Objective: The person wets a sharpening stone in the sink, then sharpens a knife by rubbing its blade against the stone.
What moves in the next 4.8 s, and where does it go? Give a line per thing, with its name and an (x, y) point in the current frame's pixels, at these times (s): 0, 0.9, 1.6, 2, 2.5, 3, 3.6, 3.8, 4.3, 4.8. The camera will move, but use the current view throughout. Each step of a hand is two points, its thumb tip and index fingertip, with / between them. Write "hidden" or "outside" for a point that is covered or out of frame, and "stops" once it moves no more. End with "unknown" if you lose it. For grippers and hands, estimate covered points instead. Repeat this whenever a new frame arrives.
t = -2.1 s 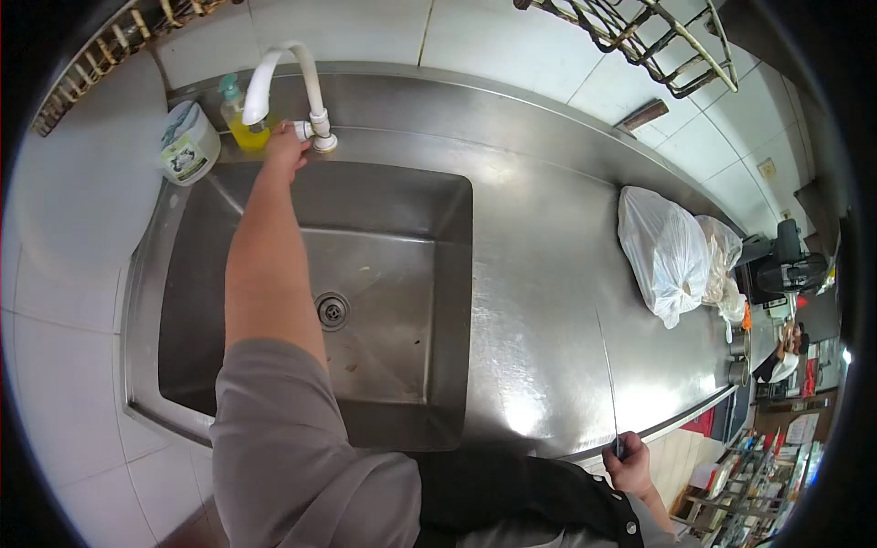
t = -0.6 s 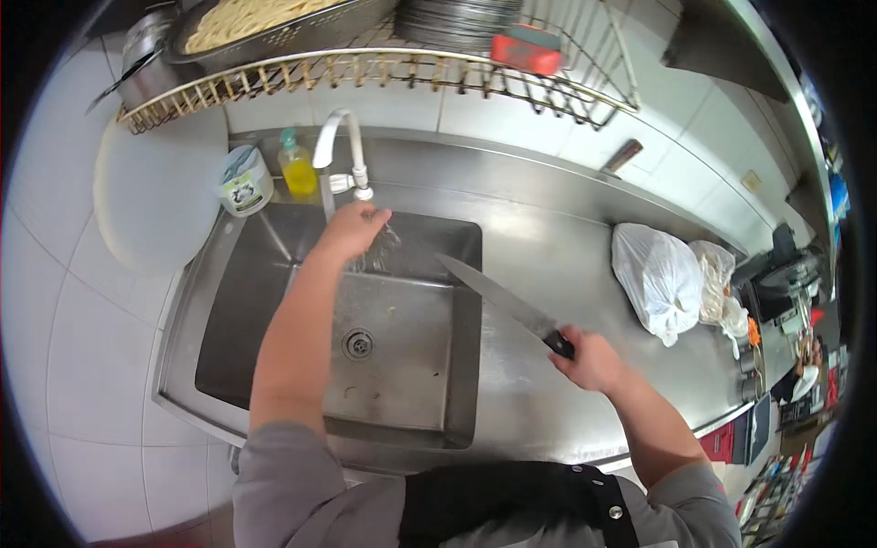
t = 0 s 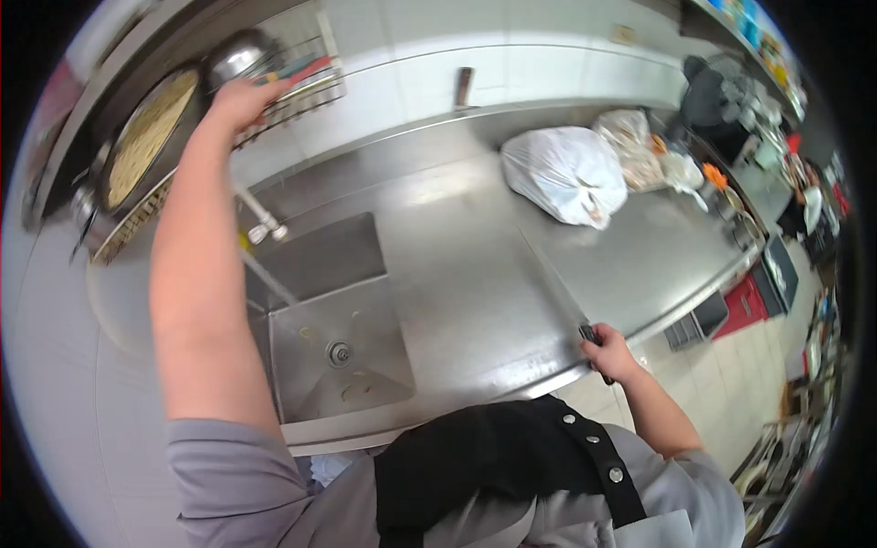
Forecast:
chef's knife with black handle: (566, 297) (597, 309) (602, 281) (605, 290) (603, 335) (614, 373) (584, 390) (572, 330) (573, 353) (568, 377)
gray-green sharpening stone in red holder: (296, 71) (300, 283) (248, 270) (316, 295) (510, 336) (524, 333) (542, 348) stops
left hand: (290, 84)/(263, 105) (318, 302)/(304, 304) (259, 264)/(260, 272) (326, 312)/(318, 311) (505, 372)/(487, 342) (535, 371)/(503, 348) (532, 395)/(509, 376) stops
right hand: (580, 343)/(585, 341) (593, 328)/(594, 327) (593, 327)/(598, 329) (596, 329)/(597, 329) (609, 368)/(606, 370) (621, 400)/(616, 387) (608, 419)/(602, 387) (577, 351)/(580, 321) (581, 374)/(583, 344) (580, 404)/(581, 370)

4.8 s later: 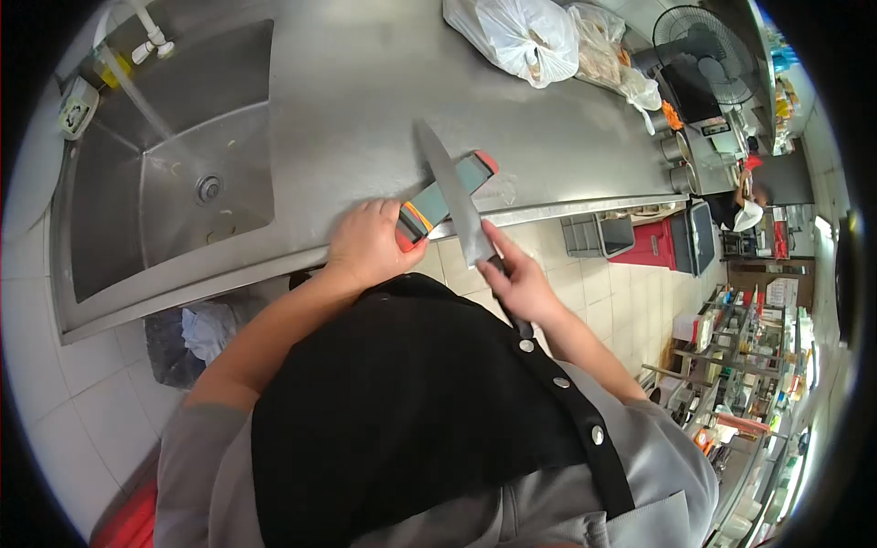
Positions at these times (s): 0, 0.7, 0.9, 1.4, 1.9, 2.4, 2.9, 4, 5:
chef's knife with black handle: (469, 226) (486, 191) (498, 270) (508, 277) (489, 210) (490, 166) (477, 193) (483, 159) (512, 274)
right hand: (480, 265)/(486, 222) (494, 214)/(495, 173) (522, 316)/(517, 270) (524, 308)/(522, 261) (500, 241)/(504, 200) (489, 190)/(501, 160) (479, 218)/(491, 180) (481, 180)/(493, 147) (530, 315)/(529, 266)

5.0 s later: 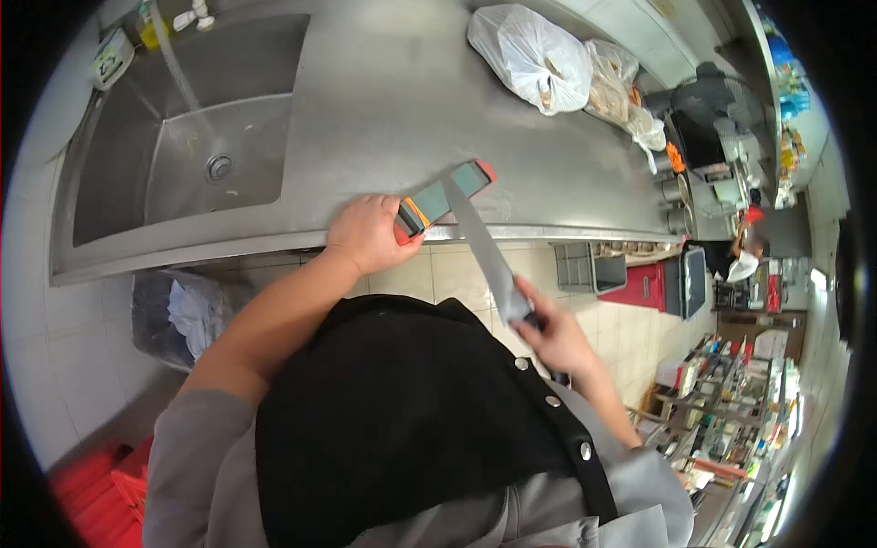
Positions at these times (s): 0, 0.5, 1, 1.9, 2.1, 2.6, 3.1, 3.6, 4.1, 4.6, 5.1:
chef's knife with black handle: (500, 281) (495, 219) (492, 192) (481, 194) (475, 194) (491, 172) (469, 220) (472, 223) (505, 195) (481, 223) (473, 230)
gray-green sharpening stone in red holder: (444, 196) (443, 197) (444, 197) (443, 199) (442, 199) (447, 199) (451, 208) stops
right hand: (514, 323)/(518, 275) (502, 254)/(511, 215) (490, 217)/(505, 184) (484, 214)/(495, 180) (478, 218)/(490, 183) (488, 192)/(504, 165) (474, 259)/(484, 217) (475, 258)/(485, 218) (499, 216)/(516, 186) (479, 262)/(497, 221) (477, 264)/(489, 224)

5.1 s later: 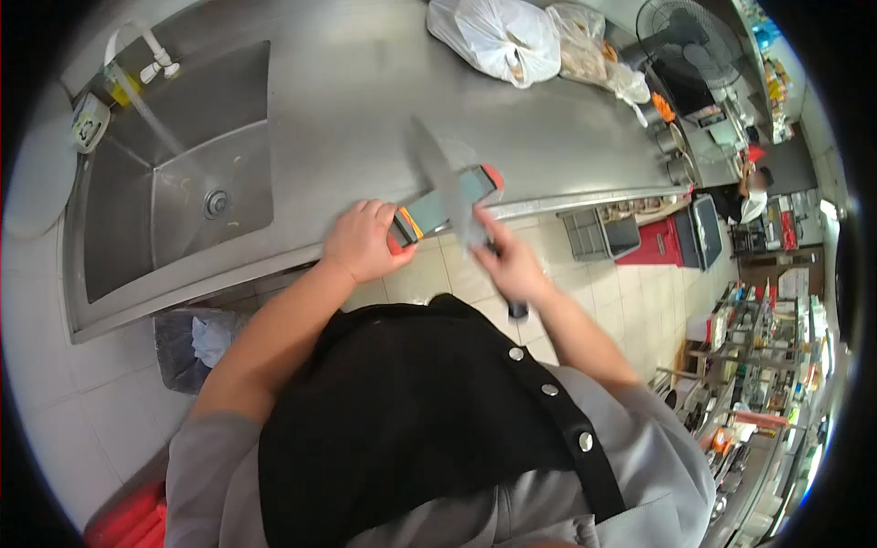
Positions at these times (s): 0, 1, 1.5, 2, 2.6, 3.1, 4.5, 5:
chef's knife with black handle: (465, 216) (484, 188) (465, 221) (468, 206) (496, 213) (489, 212) (464, 214) (481, 179)
right hand: (474, 250)/(480, 208) (484, 207)/(499, 172) (470, 257)/(481, 211) (476, 242)/(482, 202) (506, 256)/(513, 215) (495, 248)/(505, 203) (477, 250)/(479, 206) (480, 192)/(494, 158)

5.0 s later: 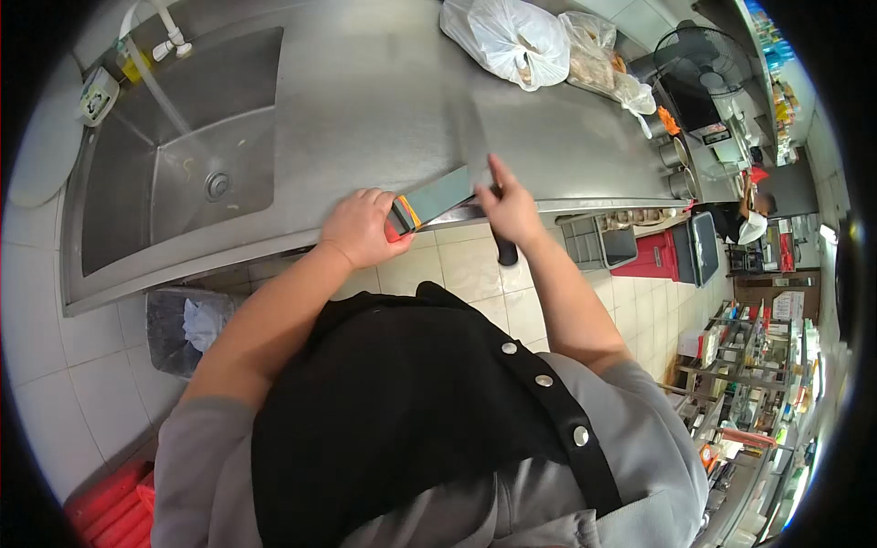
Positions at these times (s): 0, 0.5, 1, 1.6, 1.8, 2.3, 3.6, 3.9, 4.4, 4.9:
chef's knife with black handle: (482, 175) (489, 165) (478, 205) (471, 179) (465, 224) (515, 295) (494, 231) (494, 264) (492, 219) (487, 214)
right hand: (480, 188)/(497, 157) (484, 182)/(504, 154) (475, 241)/(493, 200) (472, 206)/(489, 167) (471, 262)/(482, 216) (538, 339)/(536, 288) (501, 277)/(510, 228) (510, 313)/(514, 265) (502, 266)/(508, 218) (487, 251)/(500, 206)

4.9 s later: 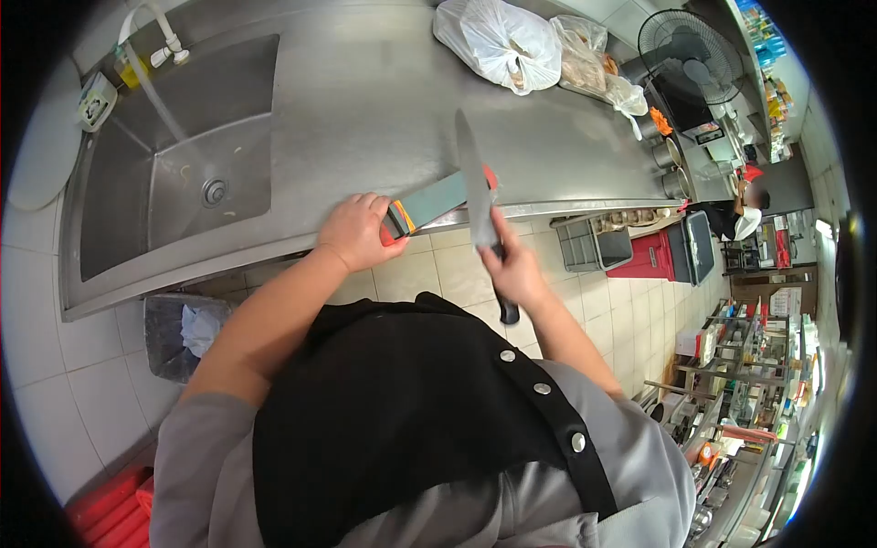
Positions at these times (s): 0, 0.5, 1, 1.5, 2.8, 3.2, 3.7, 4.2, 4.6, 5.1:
chef's knife with black handle: (481, 216) (474, 251) (478, 252) (466, 219) (471, 247) (456, 237) (446, 179) (451, 155) (448, 156) (474, 179)
gray-green sharpening stone in red holder: (437, 200) (437, 201) (438, 202) (436, 197) (422, 213) (421, 214) (420, 214) (422, 208) (421, 208) (438, 224)
left hand: (400, 238)/(387, 206) (400, 240)/(386, 204) (399, 241)/(387, 204) (401, 237)/(385, 205) (397, 212)/(428, 240) (397, 214)/(430, 239) (394, 215)/(424, 240) (395, 214)/(426, 238) (394, 214)/(427, 239) (401, 223)/(430, 250)
right hand: (481, 253)/(494, 208) (482, 294)/(492, 249) (482, 293)/(495, 248) (469, 254)/(482, 211) (488, 278)/(484, 235) (470, 274)/(470, 226) (452, 197)/(457, 164) (453, 177)/(464, 143) (450, 177)/(460, 146) (474, 193)/(488, 160)

